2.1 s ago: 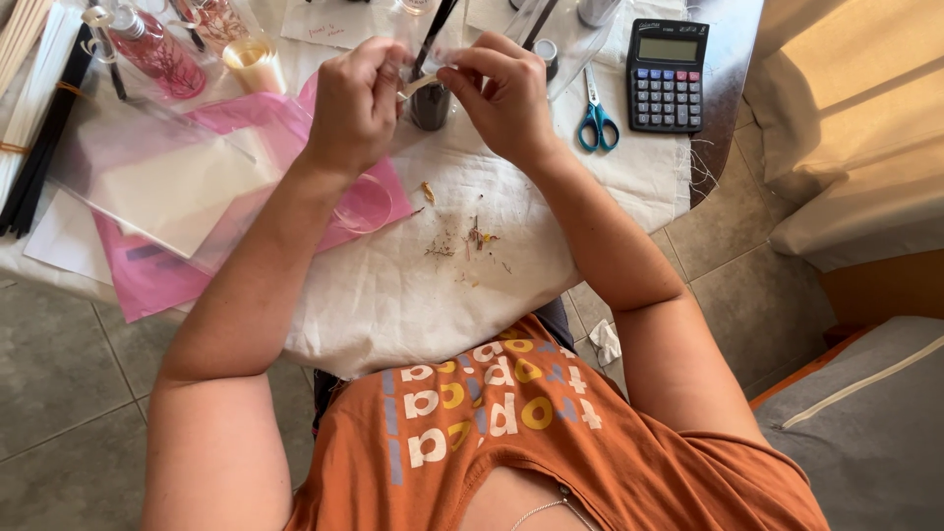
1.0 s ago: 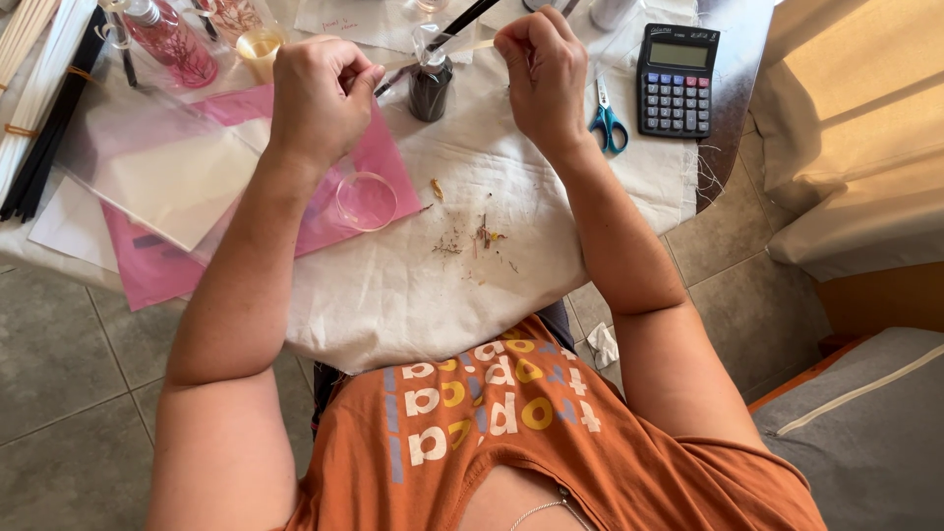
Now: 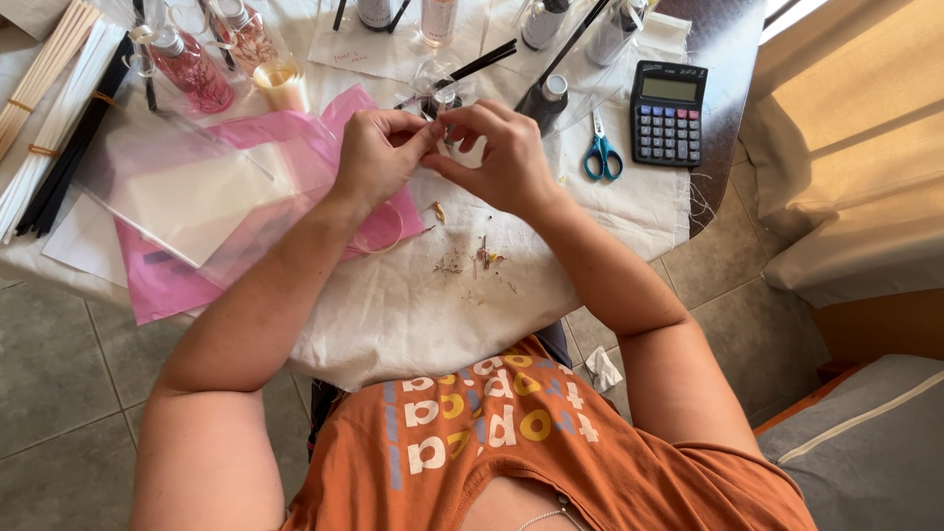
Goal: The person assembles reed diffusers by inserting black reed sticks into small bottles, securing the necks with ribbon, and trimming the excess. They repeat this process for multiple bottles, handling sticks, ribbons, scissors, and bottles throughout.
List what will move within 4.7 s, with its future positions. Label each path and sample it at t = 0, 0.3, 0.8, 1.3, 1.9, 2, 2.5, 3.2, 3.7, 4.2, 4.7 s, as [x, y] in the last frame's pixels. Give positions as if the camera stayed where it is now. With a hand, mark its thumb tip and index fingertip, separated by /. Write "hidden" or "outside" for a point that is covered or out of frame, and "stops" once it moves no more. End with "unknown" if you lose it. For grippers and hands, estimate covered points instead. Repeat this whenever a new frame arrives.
dark diffuser bottle wrapped with black reeds: [441, 106] [441, 106] [441, 106] [441, 106] [441, 106] [441, 106] [441, 106] [441, 106] [439, 129] [449, 115] [454, 117]
cream ribbon piece: [441, 130] [441, 125] [448, 118] [456, 110] [438, 123] [440, 119] [433, 117] [438, 97] [448, 103] [452, 99] [459, 100]
left hand: [448, 126]/[445, 138] [450, 143]/[448, 129] [419, 132]/[421, 155] [440, 121]/[449, 105] [437, 120]/[441, 111] [438, 113]/[426, 113] [425, 122]/[419, 106] [372, 103]/[376, 114] [446, 110]/[434, 62] [449, 101]/[446, 93] [464, 107]/[460, 101]
right hand: [421, 162]/[437, 122] [448, 132]/[440, 123] [458, 128]/[434, 124] [447, 123]/[450, 124] [442, 128]/[444, 122] [447, 121]/[450, 123] [451, 122]/[449, 112] [494, 85]/[495, 98] [463, 116]/[469, 121] [451, 128]/[468, 132] [462, 111]/[466, 102]

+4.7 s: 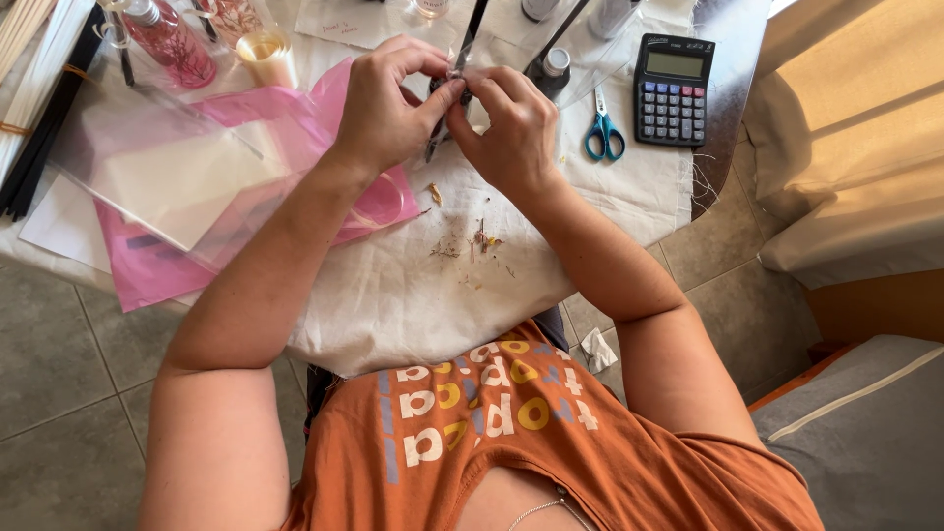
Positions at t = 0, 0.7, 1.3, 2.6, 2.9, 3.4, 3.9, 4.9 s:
dark diffuser bottle wrapped with black reeds: [450, 94] [439, 105] [407, 43] stops
dark diffuser bottle wrapped with black reeds: [549, 72] [549, 72] [549, 72] [549, 72] [530, 81] [480, 135] stops
cream ribbon piece: [456, 77] [453, 83] [424, 36] stops
cream ribbon piece: [378, 202] [378, 202] hidden [436, 115] [420, 91] [418, 113] [521, 216] [488, 13]
left hand: [460, 84]/[457, 77] [451, 80]/[451, 55] [446, 128]/[420, 27] [437, 103]/[441, 103] [429, 78]/[429, 75] [416, 89]/[421, 97] [491, 200]/[490, 206] [474, 78]/[451, 88]
right hand: [459, 89]/[462, 79] [446, 84]/[473, 91] [417, 184]/[422, 188] [561, 101]/[600, 82] [519, 104]/[539, 62] [471, 166]/[470, 123] [480, 223]/[502, 172] outside

